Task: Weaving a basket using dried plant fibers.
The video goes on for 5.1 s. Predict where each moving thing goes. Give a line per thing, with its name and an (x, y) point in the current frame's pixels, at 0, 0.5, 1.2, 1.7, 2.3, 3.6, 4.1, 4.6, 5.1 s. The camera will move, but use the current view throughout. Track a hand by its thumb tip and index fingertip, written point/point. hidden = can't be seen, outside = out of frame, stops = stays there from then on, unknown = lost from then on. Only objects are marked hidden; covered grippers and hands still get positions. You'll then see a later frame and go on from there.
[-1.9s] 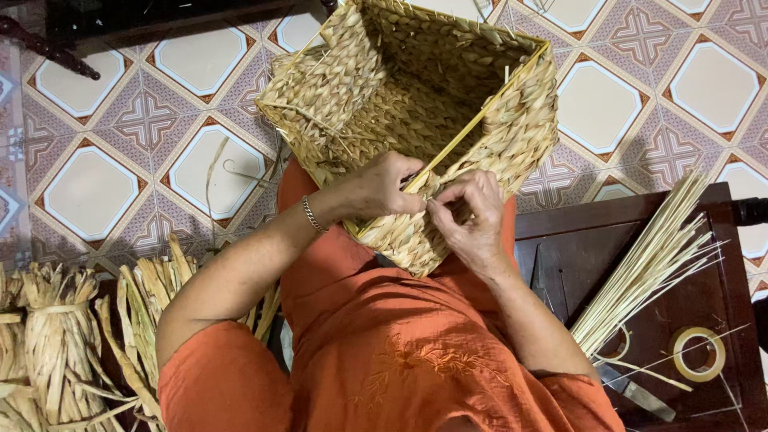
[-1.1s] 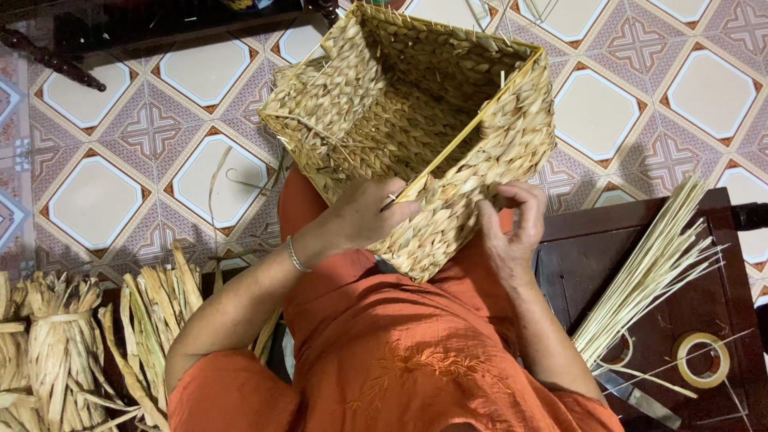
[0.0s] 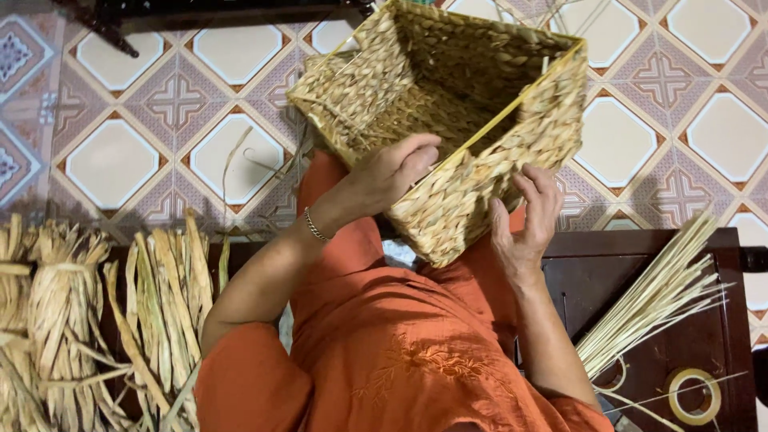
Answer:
left hand: (430, 154)/(438, 143) (436, 212)/(417, 208) (427, 182)/(441, 175) (431, 164)/(436, 164) (418, 164)/(413, 170) (457, 169)/(456, 167) (461, 167)/(470, 152) (456, 192)/(451, 183) (454, 176)/(449, 176)
right hand: (493, 198)/(514, 178) (448, 177)/(447, 162) (448, 190)/(459, 150) (481, 179)/(491, 160) (473, 177)/(481, 162) (463, 190)/(466, 173) (464, 180)/(483, 175) (492, 202)/(493, 199) (484, 196)/(486, 183)

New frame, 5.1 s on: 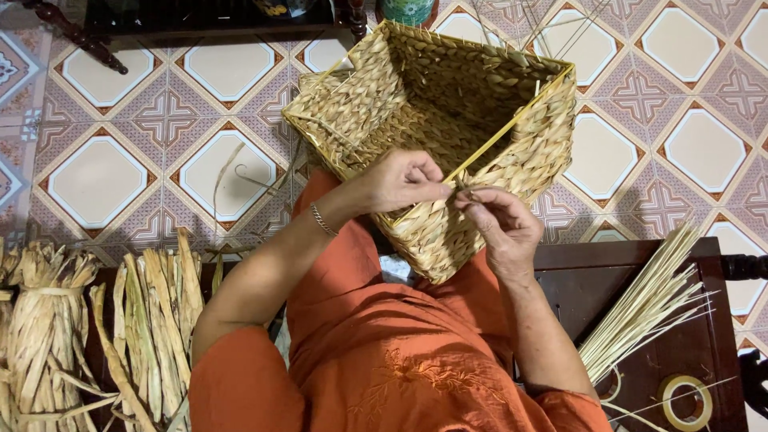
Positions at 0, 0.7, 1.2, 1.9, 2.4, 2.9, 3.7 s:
woven rectangular basket: (434, 136) (435, 135) (437, 130) (438, 130) (437, 129) (436, 134) (409, 140)
left hand: (441, 191)/(437, 190) (428, 212)/(417, 203) (420, 204)/(417, 201) (408, 184)/(425, 187) (423, 189)/(422, 192) (396, 193)/(412, 200) (444, 219)/(425, 214)
right hand: (473, 209)/(474, 196) (447, 202)/(454, 200) (439, 212)/(433, 197) (442, 216)/(433, 194) (447, 206)/(444, 193) (474, 181)/(480, 164) (463, 178)/(474, 171)

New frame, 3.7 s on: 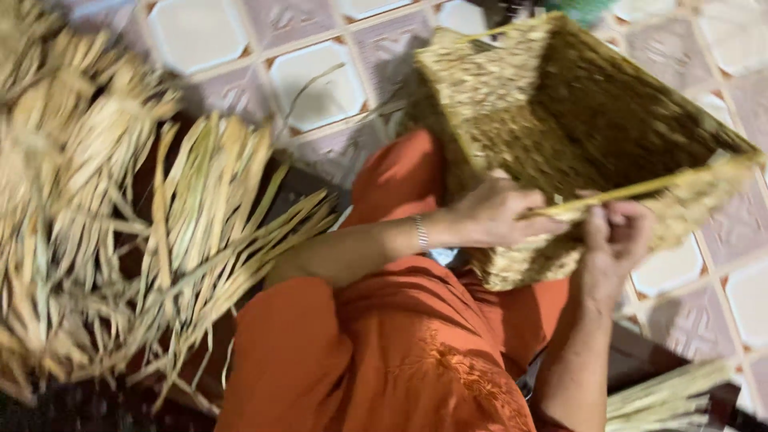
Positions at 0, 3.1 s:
left hand: (557, 234)/(536, 219) (251, 104)/(259, 100)
right hand: (594, 211)/(612, 211) (681, 225)/(669, 213)

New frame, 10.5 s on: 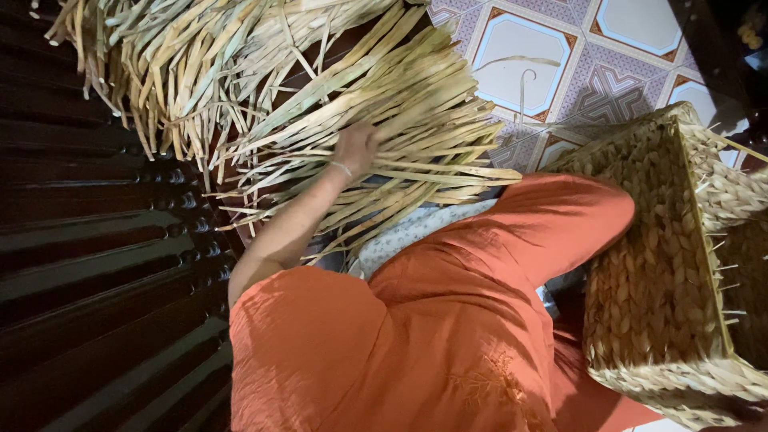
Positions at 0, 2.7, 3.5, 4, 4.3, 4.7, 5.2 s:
woven rectangular basket: hidden (696, 264) outside stops
long dried fiber strand: hidden (507, 85) (712, 312) (728, 332) (716, 322) (759, 400) (744, 393)
left hand: (378, 138)/(380, 140) (467, 106)/(465, 110) (715, 308)/(741, 319) (662, 227)/(676, 220) (618, 213)/(640, 198) (767, 428)/outside (764, 405)/outside

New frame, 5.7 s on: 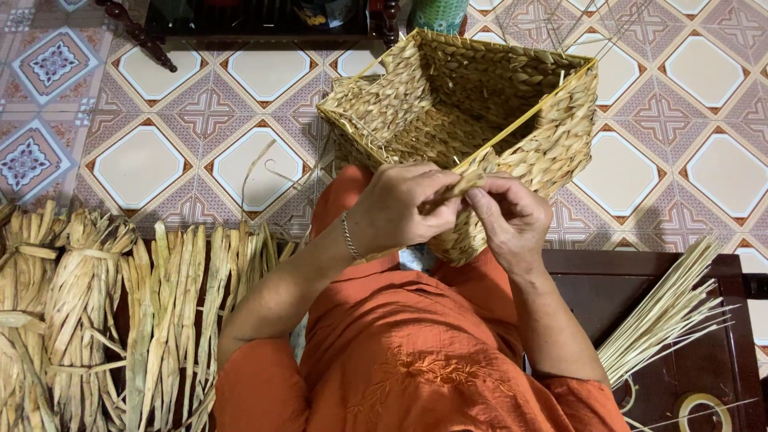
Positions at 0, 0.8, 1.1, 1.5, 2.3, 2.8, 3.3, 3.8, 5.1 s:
long dried fiber strand: (446, 194) (441, 198) (408, 250) (412, 254) (389, 268) (416, 196) (425, 197) (422, 253) (588, 180)
left hand: (452, 203)/(458, 185) (444, 198)/(442, 190) (441, 198)/(439, 192) (443, 204)/(440, 195) (434, 196)/(428, 196) (383, 155)/(395, 154) (438, 214)/(437, 206) (463, 223)/(475, 205) (449, 275)/(464, 273)
right hand: (473, 193)/(471, 187) (454, 195)/(458, 198) (454, 201)/(458, 203) (460, 204)/(462, 206) (447, 196)/(455, 202) (478, 183)/(459, 189) (452, 203)/(464, 157) (500, 146)/(481, 176) unknown

